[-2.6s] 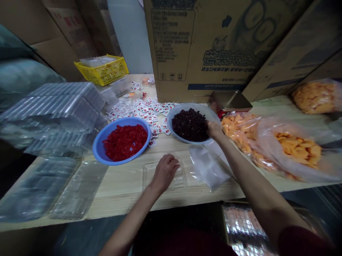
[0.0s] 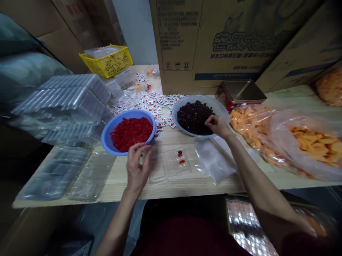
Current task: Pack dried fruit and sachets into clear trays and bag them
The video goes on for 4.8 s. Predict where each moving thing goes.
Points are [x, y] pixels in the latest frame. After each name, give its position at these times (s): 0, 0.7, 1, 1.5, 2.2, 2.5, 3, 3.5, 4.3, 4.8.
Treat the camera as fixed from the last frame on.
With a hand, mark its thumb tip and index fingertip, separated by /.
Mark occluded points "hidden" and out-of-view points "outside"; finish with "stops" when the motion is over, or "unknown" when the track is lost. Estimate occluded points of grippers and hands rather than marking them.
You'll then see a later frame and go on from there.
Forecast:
dark dried fruit piece: [206, 124] [179, 164] stops
white and red sachet: hidden hidden hidden hidden hidden hidden hidden hidden [167, 133] [170, 165]
left hand: [149, 153]/[150, 147] [143, 138]/[144, 132] [148, 131]/[146, 128] [143, 129]/[143, 129] [139, 133]/[139, 132] [140, 138]/[143, 136] [178, 167]/[178, 169] [172, 153]/[173, 149] [164, 155]/[169, 151] [169, 166]/[171, 164]
right hand: [207, 125]/[205, 126] [182, 164]/[179, 166] [186, 169]/[180, 165] [190, 176]/[185, 169] [189, 186]/[183, 182] [193, 184]/[188, 179] [196, 181]/[190, 176] [189, 172]/[184, 168] [173, 135]/[168, 134] [172, 171]/[171, 154]

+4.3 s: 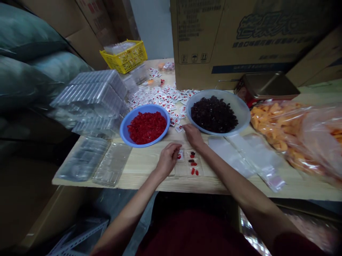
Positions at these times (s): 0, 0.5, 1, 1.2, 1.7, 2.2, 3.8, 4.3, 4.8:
white and red sachet: [180, 128] [184, 160] [181, 166] stops
orange dried fruit slice: hidden hidden hidden hidden hidden outside [169, 165] stops
left hand: [178, 150]/[183, 146] [182, 161]/[184, 159] [181, 167]/[182, 164] [181, 166]/[179, 159] [178, 161]/[173, 152] [181, 158]/[177, 150] [179, 161]/[177, 147] unknown
right hand: [186, 130]/[181, 129] [185, 166]/[185, 149] [190, 171]/[189, 156] [190, 178]/[194, 154] outside outside [268, 158]/[249, 146] outside outside

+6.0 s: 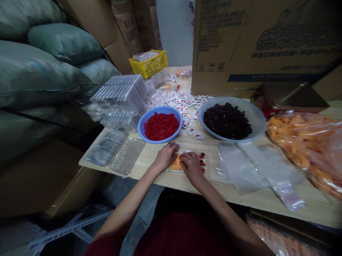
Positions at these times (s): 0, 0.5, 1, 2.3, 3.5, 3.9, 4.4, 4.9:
clear plastic lid: [127, 155] [127, 155] [127, 155] [125, 153] [189, 161] [188, 166] [169, 183] [142, 181]
clear plastic lid: hidden hidden hidden hidden [190, 157] [189, 162] [181, 162] [124, 159]
left hand: [175, 154]/[177, 153] [181, 164]/[183, 154] [139, 154]/[137, 157] [136, 154]/[137, 156] [198, 175]/[200, 177] [197, 177]/[199, 180] [190, 180]/[192, 182] [135, 159]/[135, 160]
right hand: [182, 161]/[177, 160] [201, 150]/[192, 147] [205, 167]/[202, 163] [206, 173]/[203, 169] [202, 163]/[186, 154] [198, 166]/[185, 159] [197, 170]/[179, 162] [150, 168]/[149, 165]

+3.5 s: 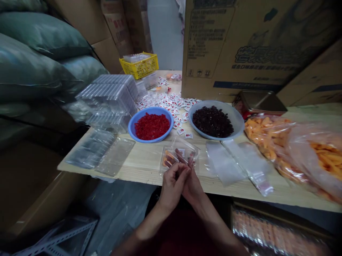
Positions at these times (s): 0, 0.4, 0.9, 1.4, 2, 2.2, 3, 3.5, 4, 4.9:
clear compartment tray: [180, 159] [180, 159] [180, 159] [180, 159] [180, 159] [180, 159] [180, 159] [182, 165] [190, 177] [179, 163]
pair of red dried fruit pieces: [191, 168] [191, 168] [191, 168] [191, 168] [191, 168] [191, 168] [191, 168] [194, 173] [204, 183] [195, 164]
white and red sachet: [181, 152] [181, 152] [181, 152] [181, 152] [181, 152] [181, 152] [181, 152] [182, 158] [187, 169] [177, 156]
white and red sachet: [180, 165] [180, 165] [180, 165] [180, 165] [180, 165] [180, 165] [180, 165] [183, 171] [190, 183] [183, 169]
orange dried fruit slice: [167, 163] [167, 163] [167, 163] [167, 163] [167, 163] [167, 163] [167, 163] [170, 169] [175, 185] [170, 175]
orange dried fruit slice: [169, 155] [169, 155] [169, 155] [169, 155] [169, 155] [169, 155] [169, 155] [171, 161] [172, 172] [167, 165]
clear plastic lid: [181, 154] [180, 160] [162, 177] [135, 178] [160, 172] [154, 174] [180, 157] [181, 163] [191, 175] [182, 162]
clear plastic lid: [181, 154] [180, 159] [173, 159] [114, 160] [115, 154] stops
left hand: [188, 169]/[190, 172] [187, 172]/[189, 174] [181, 175]/[183, 177] [125, 159]/[126, 160] [124, 154]/[125, 155] [118, 158]/[134, 150] [169, 150]/[165, 144] [169, 155]/[166, 155] [178, 175]/[178, 170] [171, 167]/[171, 160]
right hand: [191, 159]/[177, 151] [188, 162]/[176, 156] [187, 165]/[171, 160] [141, 167]/[140, 164] [169, 175]/[165, 167] [173, 184]/[169, 171] [197, 159]/[198, 151] [195, 160]/[201, 150] [207, 167]/[210, 157] [219, 166]/[224, 174]

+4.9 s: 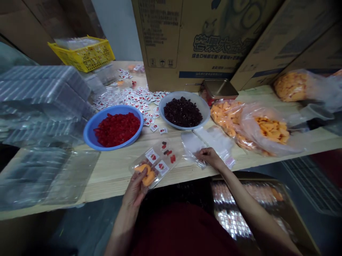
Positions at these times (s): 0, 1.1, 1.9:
clear compartment tray: [156, 163] [183, 170] [193, 155]
white and red sachet: [152, 156] [182, 163] [192, 151]
white and red sachet: [161, 167] [188, 174] hidden
orange dried fruit slice: [149, 178] [176, 183] [188, 167]
orange dried fruit slice: [143, 169] [170, 172] [181, 159]
clear plastic lid: [156, 163] [183, 170] [193, 155]
left hand: [148, 169]/[146, 163] [178, 173]/[176, 169] [189, 158]/[186, 158]
right hand: [195, 154]/[200, 160] [197, 156]/[196, 158] [196, 166]/[193, 169]

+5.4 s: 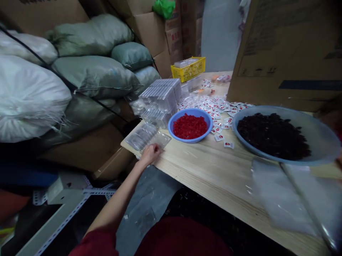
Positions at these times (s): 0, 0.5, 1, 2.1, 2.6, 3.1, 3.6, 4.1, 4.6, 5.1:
clear compartment tray: [142, 135] [142, 135] [141, 136] [179, 150] [213, 174] [219, 170] stops
red dried fruit piece: hidden hidden hidden hidden hidden hidden [222, 157] [228, 169] stops
dark dried fruit piece: hidden hidden hidden hidden hidden hidden [268, 145] [231, 171] stops
left hand: [161, 150]/[158, 150] [159, 149]/[158, 152] [144, 136]/[144, 138] [166, 145]/[168, 147] [210, 148]/[212, 150] [193, 134]/[193, 134] [226, 158]/[226, 156] [216, 147]/[219, 146] [188, 137]/[187, 135] [218, 159]/[220, 159]

